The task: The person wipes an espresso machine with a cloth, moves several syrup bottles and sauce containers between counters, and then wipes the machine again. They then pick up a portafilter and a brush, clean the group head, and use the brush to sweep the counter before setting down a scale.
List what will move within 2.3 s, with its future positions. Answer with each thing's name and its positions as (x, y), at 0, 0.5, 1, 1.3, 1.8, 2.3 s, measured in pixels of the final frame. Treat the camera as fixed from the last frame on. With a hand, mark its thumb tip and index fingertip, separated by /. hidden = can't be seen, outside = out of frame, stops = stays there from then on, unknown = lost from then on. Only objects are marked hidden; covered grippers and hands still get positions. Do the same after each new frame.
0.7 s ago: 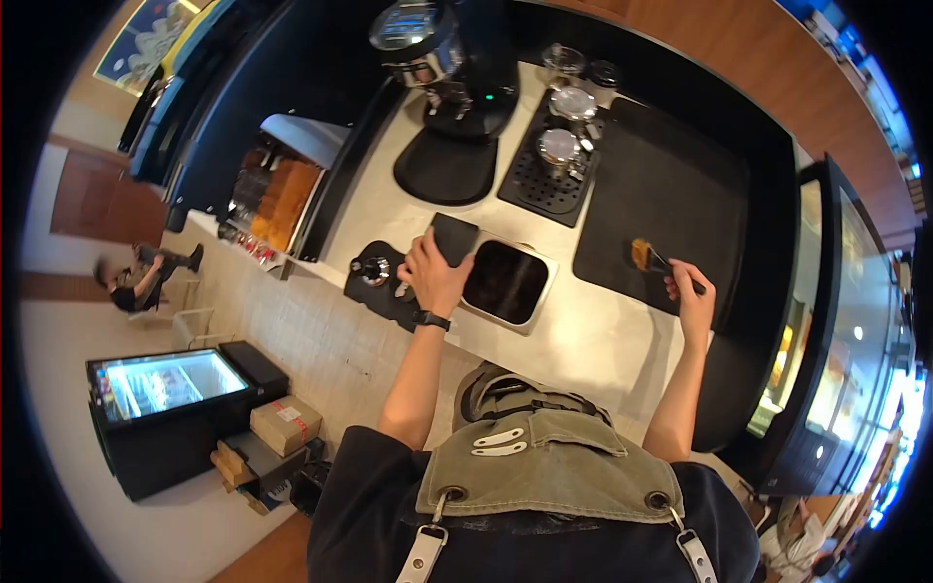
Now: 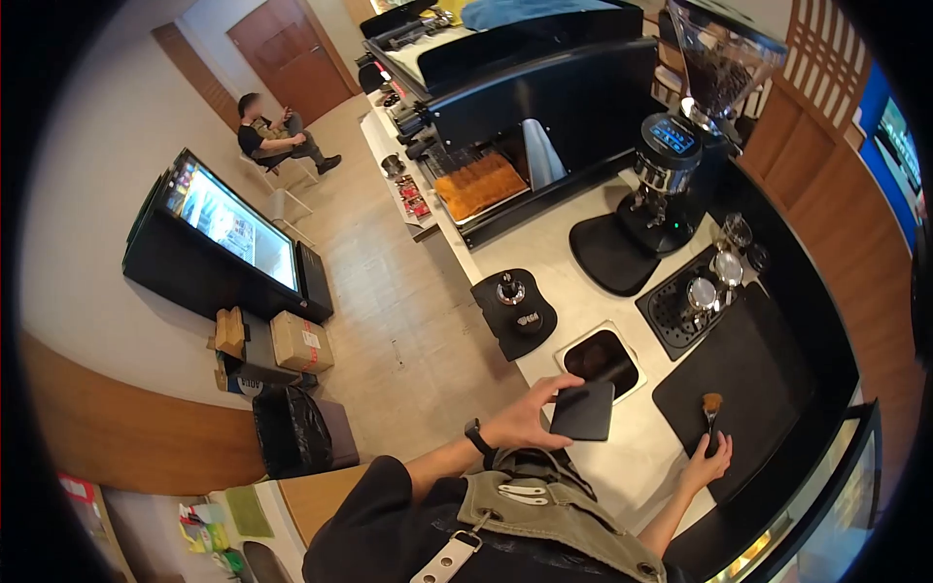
black square coffee scale: (583, 411) (537, 357) (366, 188) (365, 139) (391, 150) (384, 154)
left hand: (567, 443)/(580, 381) (525, 399)/(521, 317) (366, 199)/(356, 178) (366, 148)/(355, 137) (386, 161)/(383, 144) (358, 197)/(358, 194)
right hand: (713, 439)/(727, 437) (579, 357)/(557, 326) (376, 201)/(378, 203) (394, 226)/(401, 224) (412, 254)/(423, 253) (428, 280)/(433, 285)

